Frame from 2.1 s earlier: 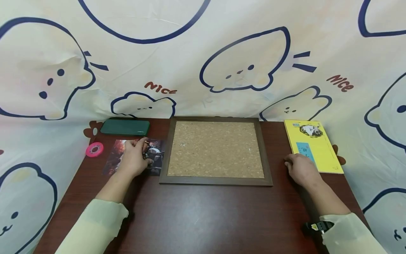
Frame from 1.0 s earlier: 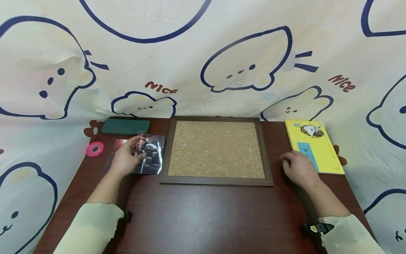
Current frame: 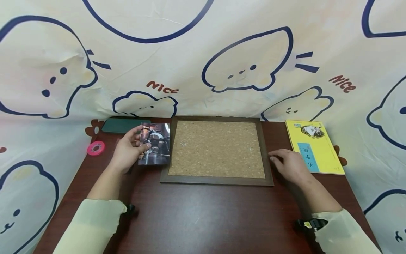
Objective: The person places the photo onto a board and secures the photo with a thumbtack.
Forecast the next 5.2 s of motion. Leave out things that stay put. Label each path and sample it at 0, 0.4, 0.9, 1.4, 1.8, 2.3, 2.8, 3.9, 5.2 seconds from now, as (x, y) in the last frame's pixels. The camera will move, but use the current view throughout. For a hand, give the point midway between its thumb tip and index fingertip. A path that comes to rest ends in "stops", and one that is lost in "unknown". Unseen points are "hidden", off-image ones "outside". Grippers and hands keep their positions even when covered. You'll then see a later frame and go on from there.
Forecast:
motorcycle photo: (155, 144) (164, 144) (175, 145) (182, 145) (186, 144) (189, 144) stops
small thumbtack: (269, 156) (265, 154) (258, 152) (249, 147) (242, 145) (231, 142) (221, 138) (197, 131) (190, 131)
left hand: (142, 135) (152, 135) (163, 136) (171, 137) (175, 136) (179, 137) stops
right hand: (266, 156) (262, 154) (254, 152) (246, 148) (238, 146) (227, 142) (216, 137) (193, 131) (188, 131)

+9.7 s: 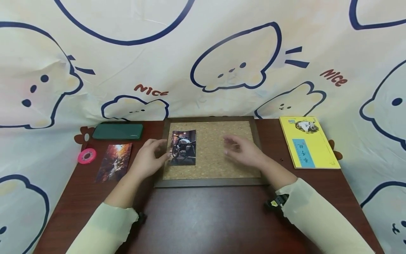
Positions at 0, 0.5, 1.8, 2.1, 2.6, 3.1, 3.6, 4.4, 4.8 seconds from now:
autumn forest stream photo: (114, 162) (114, 162) (114, 162) (114, 162) (120, 160) (120, 162) (125, 162) (130, 160) (133, 157)
left hand: (164, 148) (155, 151) (125, 160) (118, 161) (112, 164) (110, 165) (112, 166) (118, 159) (120, 156)
right hand: (220, 144) (240, 150) (270, 160) (274, 161) (278, 159) (276, 159) (277, 160) (278, 162) (276, 163)

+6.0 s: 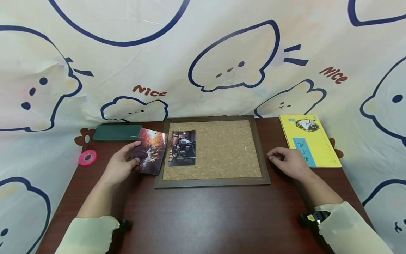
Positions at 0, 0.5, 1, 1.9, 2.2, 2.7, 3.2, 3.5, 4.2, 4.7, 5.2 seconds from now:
autumn forest stream photo: (150, 151) (161, 149) (172, 147) (192, 147) (196, 147) (201, 146) (207, 148) (213, 147) (220, 147) stops
small thumbtack: (268, 156) (263, 154) (257, 153) (249, 147) (246, 145) (242, 142) (238, 140) (235, 138) (230, 136) (225, 132) (222, 131)
left hand: (136, 150) (148, 149) (160, 149) (180, 149) (184, 149) (190, 148) (196, 149) (202, 149) (210, 150) stops
right hand: (265, 156) (260, 154) (254, 153) (246, 147) (242, 145) (238, 143) (235, 141) (233, 140) (226, 136) (222, 132) (219, 132)

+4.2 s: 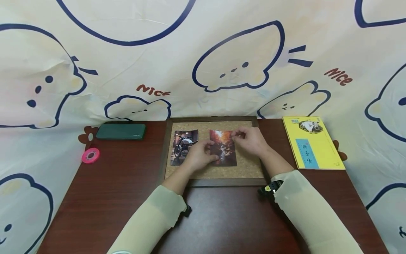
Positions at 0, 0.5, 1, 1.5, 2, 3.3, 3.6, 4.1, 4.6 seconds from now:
small thumbtack: (232, 136) (228, 133) stops
right hand: (229, 137) (224, 132) (221, 132) (221, 132) (221, 131) (220, 135) stops

